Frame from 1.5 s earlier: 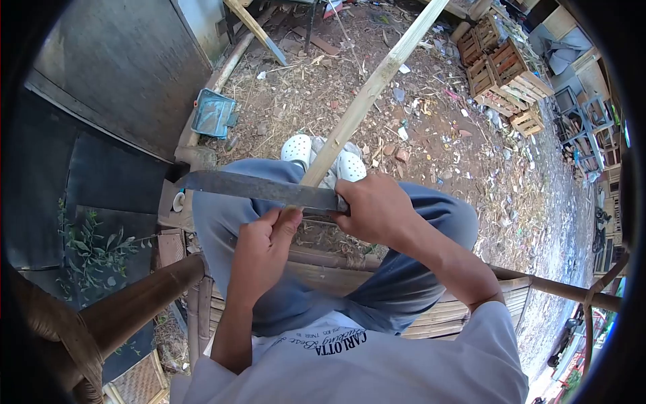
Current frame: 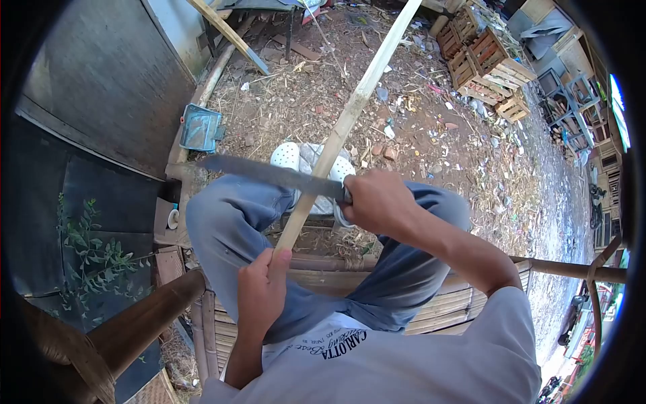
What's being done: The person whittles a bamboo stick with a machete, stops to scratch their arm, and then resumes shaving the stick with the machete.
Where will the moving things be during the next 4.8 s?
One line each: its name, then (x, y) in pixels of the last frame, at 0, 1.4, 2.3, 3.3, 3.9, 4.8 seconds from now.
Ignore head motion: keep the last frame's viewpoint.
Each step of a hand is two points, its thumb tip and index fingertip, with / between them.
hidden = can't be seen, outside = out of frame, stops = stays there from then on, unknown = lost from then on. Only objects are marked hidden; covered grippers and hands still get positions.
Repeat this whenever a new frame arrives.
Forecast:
long pale bamboo stick: (336, 139) (308, 144) (288, 144) (311, 135) (318, 148) (318, 143)
machete with dark blade: (293, 180) (283, 175) (340, 56) (347, 79) (317, 111) (388, 63)
left hand: (285, 247)/(278, 266) (273, 246)/(277, 269) (262, 234)/(268, 257) (268, 201)/(265, 226) (281, 199)/(276, 218) (255, 220)/(246, 226)
right hand: (353, 188)/(362, 184) (343, 204)/(351, 193) (370, 111)/(382, 119) (358, 114)/(371, 131) (348, 130)/(366, 145) (389, 94)/(396, 117)

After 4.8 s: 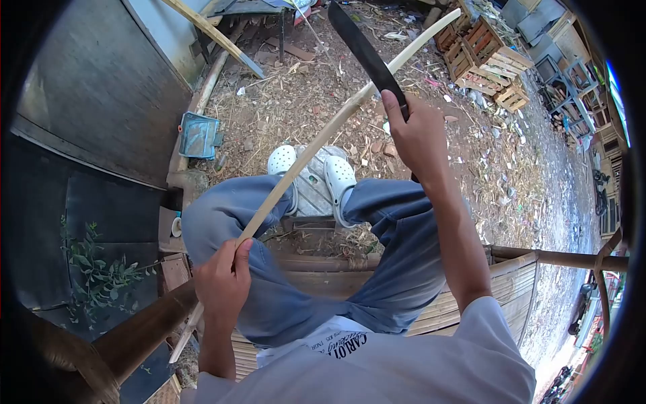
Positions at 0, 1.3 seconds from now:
machete with dark blade: (374, 67) (350, 91)
left hand: (248, 238)/(240, 244) (266, 259)/(263, 265)
right hand: (376, 100)/(387, 123) (370, 144)/(382, 145)

